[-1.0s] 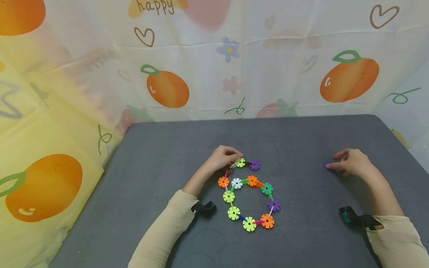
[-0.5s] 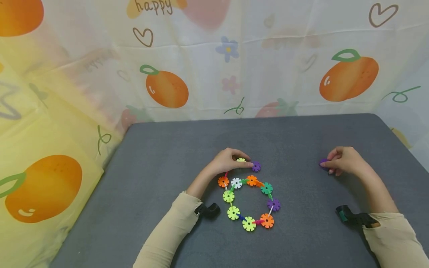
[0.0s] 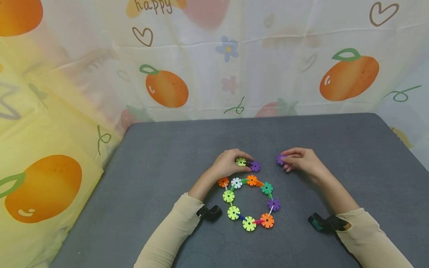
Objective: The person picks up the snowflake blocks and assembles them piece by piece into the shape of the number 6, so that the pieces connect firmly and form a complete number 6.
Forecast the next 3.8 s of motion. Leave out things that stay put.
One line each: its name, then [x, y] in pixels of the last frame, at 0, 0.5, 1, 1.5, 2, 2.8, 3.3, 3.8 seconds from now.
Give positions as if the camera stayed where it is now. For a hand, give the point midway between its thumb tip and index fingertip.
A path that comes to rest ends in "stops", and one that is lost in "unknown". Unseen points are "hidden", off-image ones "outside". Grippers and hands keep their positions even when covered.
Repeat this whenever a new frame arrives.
purple snowflake block: [281, 160] [264, 155] [262, 155] [261, 158] [262, 158] [255, 159] [263, 158] [265, 155]
left hand: [249, 165] [247, 163] [248, 157] [248, 160] [251, 161] [229, 159] [234, 156] [235, 155]
right hand: [277, 157] [261, 155] [259, 155] [257, 159] [257, 161] [258, 175] [262, 186] [265, 188]

